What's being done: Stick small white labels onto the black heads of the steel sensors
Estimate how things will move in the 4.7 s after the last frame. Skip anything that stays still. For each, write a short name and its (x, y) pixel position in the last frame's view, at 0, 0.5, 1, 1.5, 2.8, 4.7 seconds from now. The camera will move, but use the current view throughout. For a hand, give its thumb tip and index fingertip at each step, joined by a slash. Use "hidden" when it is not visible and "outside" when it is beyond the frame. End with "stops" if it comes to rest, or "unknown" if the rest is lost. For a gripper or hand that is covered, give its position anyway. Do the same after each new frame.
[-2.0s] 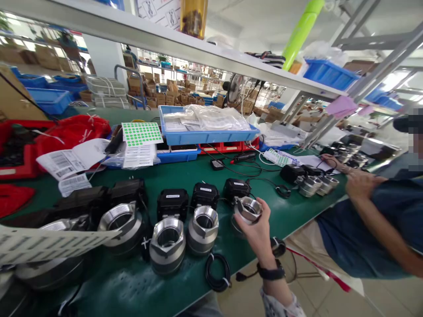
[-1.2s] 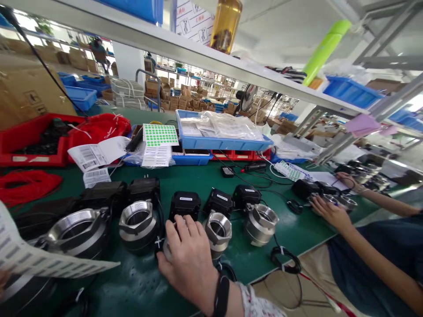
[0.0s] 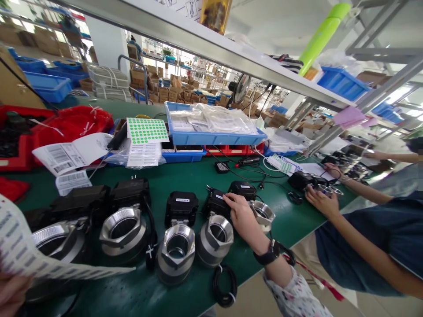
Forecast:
white label sheet: hidden (126, 204) (168, 192) (231, 208) (209, 200) (189, 172)
right hand: (233, 207)/(222, 196) (127, 292)/(134, 247) (108, 210)/(141, 183) (202, 284)/(214, 254) (207, 244)/(212, 238) (162, 240)/(185, 222)

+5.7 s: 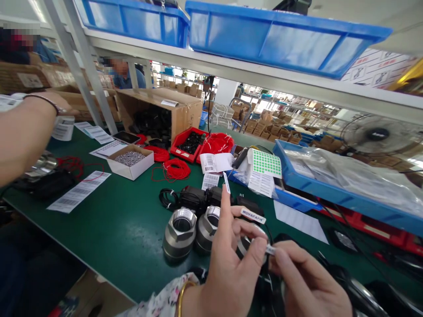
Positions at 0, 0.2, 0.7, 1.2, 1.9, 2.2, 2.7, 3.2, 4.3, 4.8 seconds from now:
steel sensor with black head: (183, 225) (183, 225) (183, 225) (180, 222) (182, 237) (180, 245) stops
small white label: (270, 250) (256, 238) (223, 210) (161, 206) (201, 210) (186, 202) (179, 204) stops
small white label: (252, 216) (243, 216) (145, 161) (172, 174) (176, 182) (172, 183) stops
small white label: (226, 182) (228, 184) (137, 158) (175, 164) (168, 172) (162, 173) stops
left hand: (258, 234)/(224, 191) (247, 232)/(217, 193) (177, 200)/(135, 167) (179, 172)/(175, 165) (177, 200)/(170, 174) (175, 200)/(165, 174) (173, 195)/(164, 175) (170, 194)/(163, 175) (178, 200)/(163, 175) (179, 202)/(163, 174)
right hand: (276, 257)/(276, 255) (256, 248)/(257, 249) (226, 227)/(227, 217) (175, 260)/(167, 211) (189, 247)/(196, 226) (190, 200)/(195, 206) (185, 203)/(187, 205) (187, 206)/(188, 209) stops

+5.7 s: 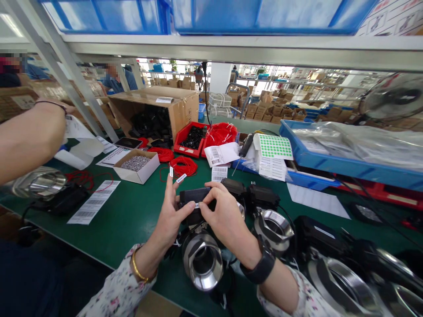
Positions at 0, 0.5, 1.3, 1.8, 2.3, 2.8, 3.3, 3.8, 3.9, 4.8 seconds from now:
steel sensor with black head: (202, 244) (197, 242) (190, 230) (191, 225) stops
steel sensor with black head: (235, 203) (235, 203) (235, 203) (235, 203) (235, 203) (235, 203) (234, 216) (229, 219) stops
small white label: (197, 205) (176, 196) (176, 196) (176, 196) hidden hidden hidden hidden hidden hidden
small white label: (181, 178) (174, 180) (161, 184) (162, 180) (207, 172) (245, 177) (232, 196) (262, 183) (248, 181) (232, 186)
small white label: (171, 172) (165, 173) (155, 180) (143, 166) (187, 154) (207, 152) hidden hidden hidden hidden
left hand: (194, 201)/(170, 174) (185, 199)/(165, 177) (173, 195)/(158, 183) (155, 188)/(141, 172) (201, 188)/(184, 160) (219, 168)/(208, 153) (232, 179)/(228, 178) (224, 173)/(225, 186) (223, 171)/(225, 186) (227, 181)/(217, 171)
right hand: (204, 204)/(205, 206) (191, 230)/(191, 179) (191, 207)/(183, 196) (188, 195)/(182, 191) (209, 173)/(211, 173) (226, 215)/(243, 183) (224, 244)/(225, 206) (258, 186)/(258, 189) (248, 181)/(248, 182) (233, 185)/(237, 190)

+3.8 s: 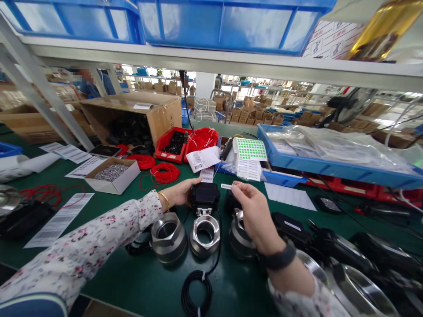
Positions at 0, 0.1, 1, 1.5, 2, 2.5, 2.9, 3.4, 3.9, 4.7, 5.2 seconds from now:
steel sensor with black head: (241, 229) (241, 229) (241, 229) (241, 229) (241, 229) (241, 229) (241, 229) (241, 229) (241, 229) (245, 222) (247, 224)
small white label: (226, 187) (216, 186) (201, 192) (204, 192) (205, 193) (206, 194) (206, 192) (206, 192) hidden hidden hidden
small white label: hidden hidden hidden hidden hidden hidden hidden hidden (238, 177) (233, 198) (233, 211)
left hand: (202, 178)/(204, 191) (201, 176)/(204, 190) (203, 186)/(197, 176) (205, 189)/(196, 176) (205, 190)/(196, 176) (206, 190)/(196, 176) (205, 190)/(196, 177) (190, 162)/(200, 171) (229, 189)/(236, 179) (241, 179)/(234, 188) (250, 193)/(241, 202)
right hand: (228, 189)/(230, 192) (220, 185)/(223, 186) (207, 190)/(212, 194) (208, 190)/(211, 194) (209, 191)/(212, 195) (210, 192)/(213, 197) (209, 207)/(214, 191) (186, 248)/(190, 215) (244, 178)/(243, 177) (245, 250)/(239, 206) (251, 259)/(237, 220)

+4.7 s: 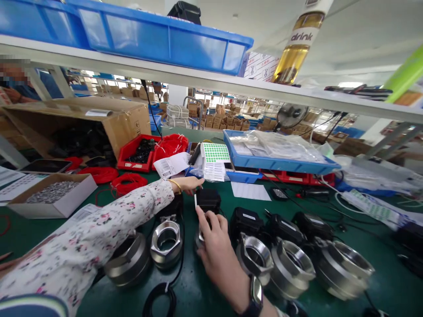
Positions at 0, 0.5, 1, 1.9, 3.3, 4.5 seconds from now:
steel sensor with black head: (208, 220) (209, 222) (210, 226) (211, 235) stops
small white label: (196, 200) (195, 212) (217, 199) (207, 202) (209, 201) (210, 199)
left hand: (207, 180)/(202, 190) (214, 192)/(208, 203) unknown
right hand: (209, 248)/(200, 206) (213, 255)/(198, 220) (221, 195)/(223, 198) (212, 198)/(215, 203) (214, 199)/(215, 204) (214, 202)/(219, 186)

